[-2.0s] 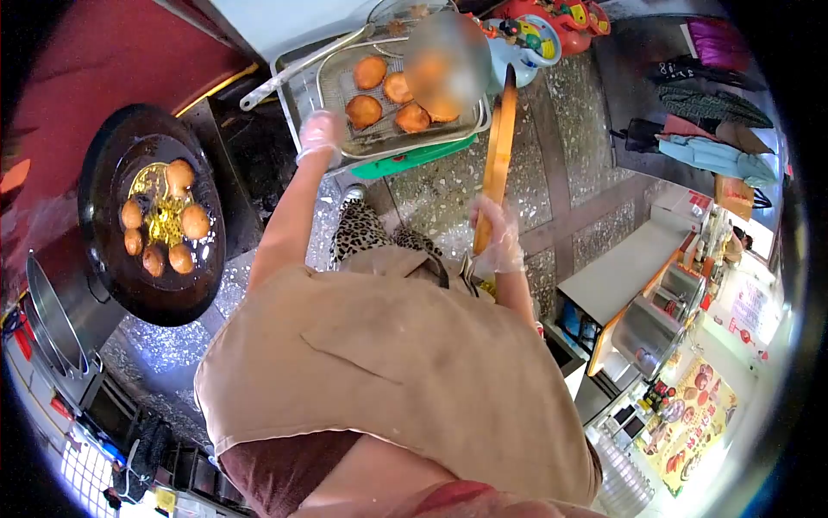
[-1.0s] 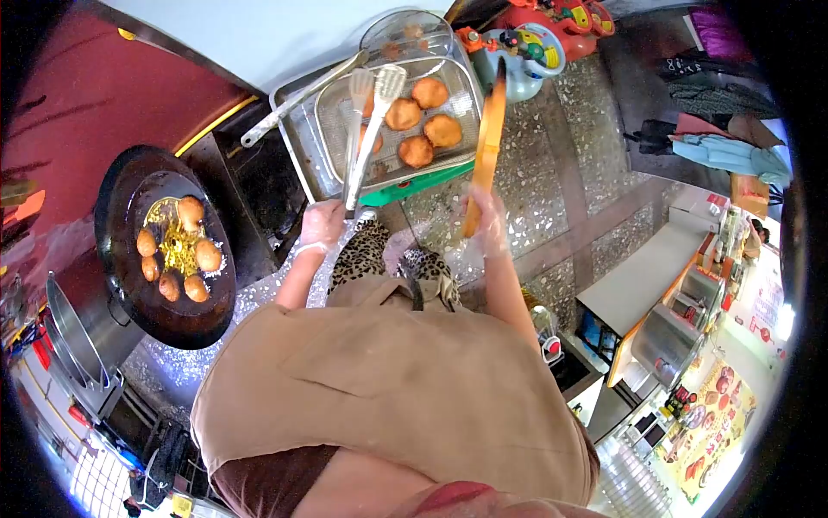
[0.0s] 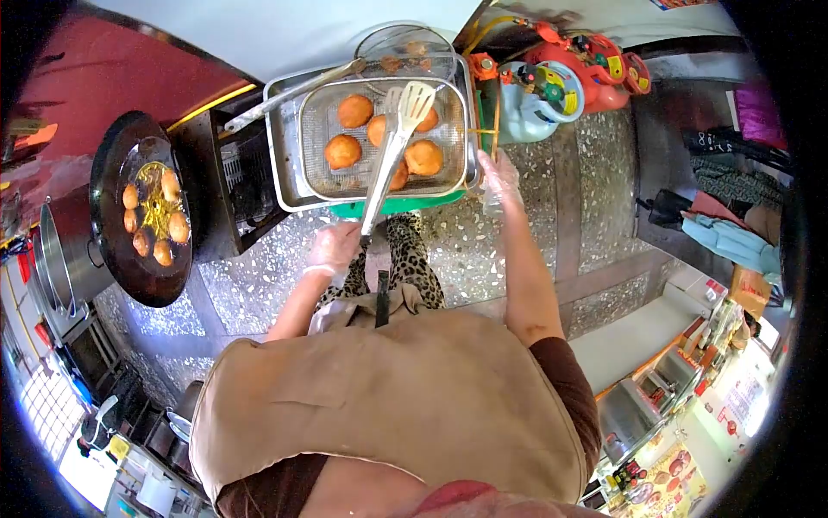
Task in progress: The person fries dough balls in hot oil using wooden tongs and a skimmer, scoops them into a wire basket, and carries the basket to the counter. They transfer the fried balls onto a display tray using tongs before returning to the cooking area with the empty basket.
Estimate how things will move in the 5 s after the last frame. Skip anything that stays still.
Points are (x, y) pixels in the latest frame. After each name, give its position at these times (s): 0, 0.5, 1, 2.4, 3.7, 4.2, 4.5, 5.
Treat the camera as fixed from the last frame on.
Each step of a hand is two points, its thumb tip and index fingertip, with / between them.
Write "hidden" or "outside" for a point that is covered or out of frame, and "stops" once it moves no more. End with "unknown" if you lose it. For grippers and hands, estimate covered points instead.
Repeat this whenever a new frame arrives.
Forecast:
rectangular wire basket: (383, 139) (383, 139) (383, 139) (383, 139) (353, 162) (380, 179) (404, 165) (595, 227)
long wooden tongs: (488, 127) (484, 126) (483, 125) (467, 134) stops
slotted metal tongs: (391, 153) (381, 150) (399, 147) (402, 135) (530, 304) (567, 339) (565, 358) (633, 367)
fried dough ball: (424, 118) (424, 118) (424, 118) (424, 118) (382, 110) (377, 116) (427, 112) (635, 215)
fried dough ball: (379, 129) (379, 129) (379, 129) (379, 129) (363, 147) (381, 169) (421, 154) (612, 230)
fried dough ball: (356, 111) (356, 111) (356, 111) (356, 111) (315, 155) (325, 204) (370, 189) (611, 234)
fried dough ball: (423, 158) (423, 158) (423, 158) (423, 158) (408, 152) (445, 153) (477, 146) (621, 242)
fried dough ball: (395, 175) (395, 175) (395, 175) (395, 175) (390, 185) (436, 200) (460, 183) (604, 256)
fried dough ball: (343, 152) (343, 152) (343, 152) (343, 152) (326, 205) (363, 256) (396, 239) (589, 269)
left hand: (358, 230)/(359, 229) (349, 228)/(349, 224) (359, 221)/(361, 217) (367, 213)/(366, 207) (297, 227)/(300, 225) (345, 295)/(334, 274) (372, 275)/(366, 268) (573, 282)/(571, 269)
right hand: (479, 154)/(490, 154) (482, 152)/(504, 155) (478, 161)/(472, 166) (418, 167)/(427, 151) (499, 308)/(492, 306) (545, 332)/(541, 336) (543, 361)/(537, 357) (625, 367)/(620, 359)

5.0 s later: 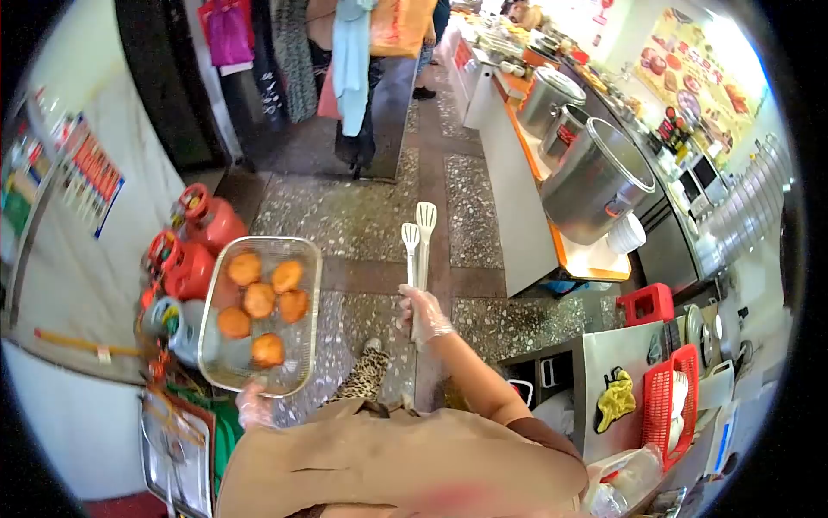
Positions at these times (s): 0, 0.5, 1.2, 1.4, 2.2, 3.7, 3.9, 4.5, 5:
rectangular wire basket: (261, 315) (422, 150) (451, 86) (449, 75) (394, 35) (356, 5) (363, 3) (391, 1) (411, 3)
slotted metal tongs: (418, 265) (535, 211) (497, 72) (492, 64) (415, 20) outside outside outside outside
fried dough ball: (245, 269) (432, 116) (453, 69) (450, 59) (388, 25) outside outside outside outside
fried dough ball: (259, 299) (426, 143) (450, 86) (448, 75) (390, 36) (357, 6) (365, 4) (395, 3) (415, 5)
fried dough ball: (234, 322) (400, 144) (434, 85) (434, 75) (382, 39) (349, 6) (357, 4) (389, 1) (411, 3)
fried dough ball: (287, 275) (450, 151) (462, 96) (459, 84) (393, 45) (365, 12) (373, 11) (402, 10) (421, 12)
fried dough ball: (292, 304) (448, 164) (465, 100) (463, 87) (400, 46) (362, 11) (369, 9) (394, 7) (415, 8)
fried dough ball: (268, 350) (413, 170) (448, 97) (448, 85) (396, 42) (353, 7) (359, 5) (385, 2) (406, 4)
left hand: (262, 381)/(259, 375) (395, 175)/(394, 175) (445, 94)/(440, 96) (444, 81)/(440, 83) (398, 39)/(393, 43) (349, 3)/(348, 6) (354, 1)/(353, 3) outside outside/(401, 1)
right hand: (406, 288)/(403, 292) (522, 221)/(518, 227) (493, 79)/(492, 83) (489, 70)/(487, 74) (417, 23)/(418, 27) outside/(381, 1) outside/(383, 0) outside outside

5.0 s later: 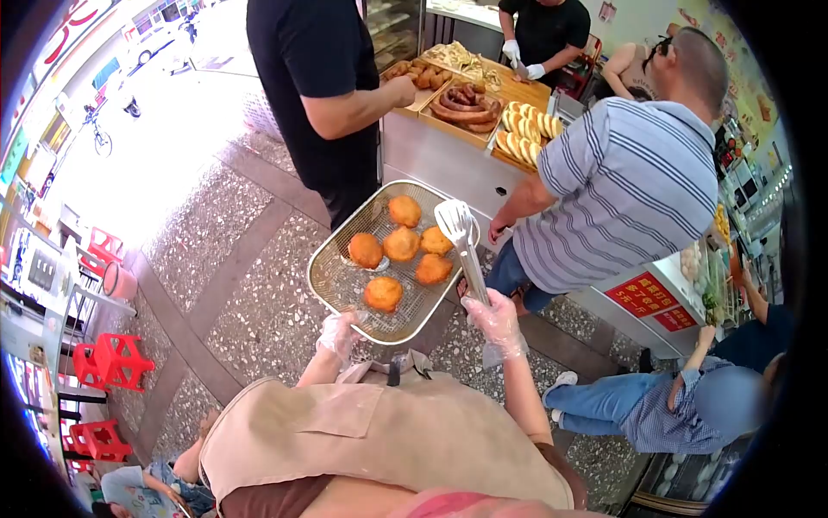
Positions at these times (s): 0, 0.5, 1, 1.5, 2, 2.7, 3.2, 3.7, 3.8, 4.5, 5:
rectangular wire basket: (392, 262) (404, 197) (412, 169) (406, 151) (380, 130) (385, 125) (380, 119) (385, 119) (384, 114) (380, 110) (379, 107)
slotted metal tongs: (467, 259) (465, 208) (446, 157) (429, 133) (413, 109) (422, 87) (443, 87) (417, 91) (414, 89) (405, 93) (411, 88)
fried dough ball: (404, 211) (419, 164) (431, 145) (417, 131) (398, 105) (398, 87) (423, 90) stops
fried dough ball: (401, 243) (412, 182) (421, 160) (414, 143) (386, 121) (389, 114) (380, 107) (387, 106) (388, 101) (383, 96) (380, 82)
fried dough ball: (365, 250) (382, 183) (395, 157) (389, 144) (361, 127) (365, 124) (360, 119) (367, 115) (368, 109) (364, 107) (376, 98)
fried dough ball: (436, 241) (443, 182) (447, 162) (437, 141) (409, 120) (413, 112) (402, 104) (410, 103) (410, 99) (404, 95) (404, 93)
fried dough ball: (433, 269) (437, 204) (439, 182) (433, 159) (407, 135) (413, 128) (405, 117) (411, 117) (411, 113) (405, 108) (405, 105)
fried dough ball: (382, 294) (392, 220) (398, 188) (397, 167) (381, 138) (387, 133) (383, 125) (389, 124) (389, 119) (384, 115) (383, 111)
left hand: (355, 317)/(357, 309) (367, 232)/(371, 237) (379, 197)/(379, 197) (380, 174)/(377, 177) (353, 153)/(351, 157) (362, 147)/(357, 152) (368, 141)/(363, 145) (368, 141)/(362, 146) (370, 133)/(364, 138) (368, 128)/(362, 132) (364, 123)/(361, 128)
right hand: (467, 302)/(468, 296) (469, 228)/(488, 230) (453, 171)/(472, 183) (437, 144)/(454, 153) (423, 118)/(432, 126) (430, 92)/(432, 99) (444, 90)/(448, 97) (440, 90)/(446, 88) (436, 86)/(441, 84) (430, 93)/(436, 90) (424, 89)/(429, 96)

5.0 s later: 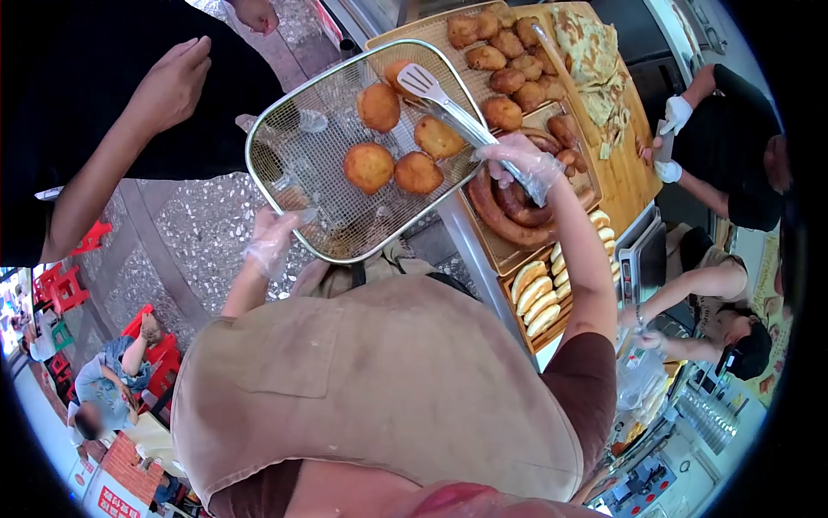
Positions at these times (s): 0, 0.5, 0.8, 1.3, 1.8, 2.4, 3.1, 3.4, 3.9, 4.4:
rectangular wire basket: (365, 150) (358, 148) (365, 145) (358, 140) (363, 142) (368, 135) (349, 136) (341, 141) (357, 130) (366, 147)
slotted metal tongs: (463, 124) (520, 132) (518, 145) (506, 149) (449, 135) (436, 129) (496, 94) (480, 79) (484, 185) (466, 171)
fried dough ball: (405, 78) (488, 67) (481, 84) stops
fried dough ball: (379, 107) (392, 94) (398, 90) (397, 85) (412, 92) (404, 94) (468, 45) (451, 57) (459, 63) (459, 63)
fried dough ball: (439, 136) (426, 130) (433, 123) (428, 121) (439, 134) (440, 127) (426, 118) (416, 113) (435, 106) (434, 106)
fried dough ball: (418, 174) (408, 168) (417, 160) (412, 159) (414, 169) (420, 159) (407, 155) (399, 154) (417, 149) (432, 168)
fried dough ball: (367, 167) (359, 167) (368, 162) (360, 157) (365, 160) (371, 152) (355, 152) (346, 156) (366, 147) (379, 170)
left hand: (303, 212)/(305, 197) (298, 218)/(296, 204) (308, 218)/(304, 203) (303, 209)/(298, 195) (301, 210)/(296, 187) (306, 199)/(302, 182) (293, 209)/(286, 192) (282, 216)/(282, 203) (309, 210)/(298, 192) (306, 233)/(302, 210)
right hand: (482, 155)/(483, 165) (523, 159)/(507, 169) (528, 148)/(503, 171) (506, 210)/(499, 202) (471, 185)/(496, 182) (451, 179)/(473, 174) (501, 137)/(510, 142) (513, 103)/(524, 102) (494, 219)/(505, 235) (472, 207)/(467, 223)

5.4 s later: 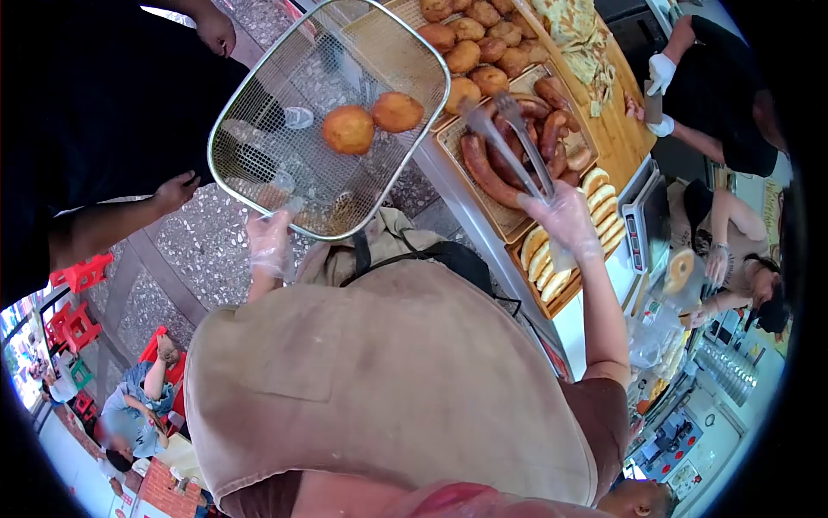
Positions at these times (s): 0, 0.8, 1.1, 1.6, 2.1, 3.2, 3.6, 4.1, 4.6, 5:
rectangular wire basket: (329, 119) (324, 126) (323, 123) (336, 131) (309, 134) (314, 134) (325, 145) (332, 151) (342, 193) (347, 326)
slotted metal tongs: (510, 149) (443, 137) (448, 123) (428, 113) (476, 84) (457, 133) (481, 72) (448, 0) (482, 236) (364, 404)
fried dough ball: (397, 111) (392, 89) (400, 80) (382, 67) (432, 42) (434, 73) (434, 73) (434, 73) (434, 73) hidden
fried dough ball: (348, 129) (361, 128) (377, 125) (401, 124) (383, 102) (409, 101) (440, 29) (422, 7) (401, 36) hidden
left hand: (296, 203)/(282, 190) (276, 215)/(267, 201) (269, 217)/(257, 193) (284, 215)/(280, 202) (264, 220)/(261, 209) (262, 224)/(257, 210) (272, 234)/(266, 218) (285, 244)/(280, 230) (262, 243)/(266, 222) (271, 307)/(282, 297)
right hand: (525, 196)/(543, 207) (467, 177)/(468, 174) (470, 166)/(469, 174) (441, 154)/(445, 164) (495, 126)/(506, 119) (481, 174)/(491, 183) (498, 114)/(500, 122) (481, 18)/(477, 14) (438, 290)/(457, 288) (335, 424)/(351, 426)

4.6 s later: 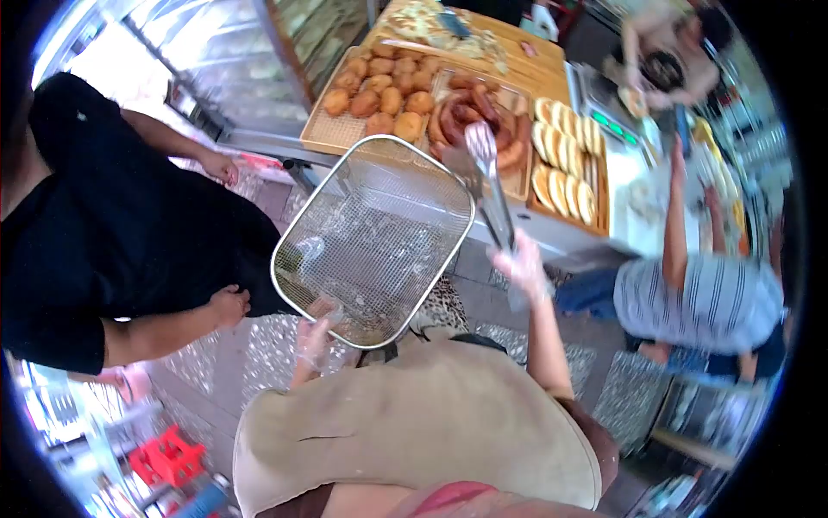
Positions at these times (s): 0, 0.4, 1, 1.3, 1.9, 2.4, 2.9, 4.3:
rectangular wire basket: (373, 241) (447, 353) (585, 481) (613, 456) (686, 454) (707, 416) (736, 366) (749, 369)
slotted metal tongs: (486, 188) (507, 415) outside (625, 513) outside (724, 426) (744, 387) (746, 397)
left hand: (331, 317)/(327, 301) (368, 372)/(375, 360) (558, 486)/(557, 473) (593, 464)/(591, 454) (677, 456)/(677, 448) (701, 422)/(701, 416) (733, 366)/(732, 364) (751, 361)/(750, 359)
right hand: (490, 252)/(505, 243) (492, 454)/(510, 448) outside outside/(607, 516) outside (714, 436)/(713, 433) (738, 391)/(738, 391) (747, 392)/(745, 392)

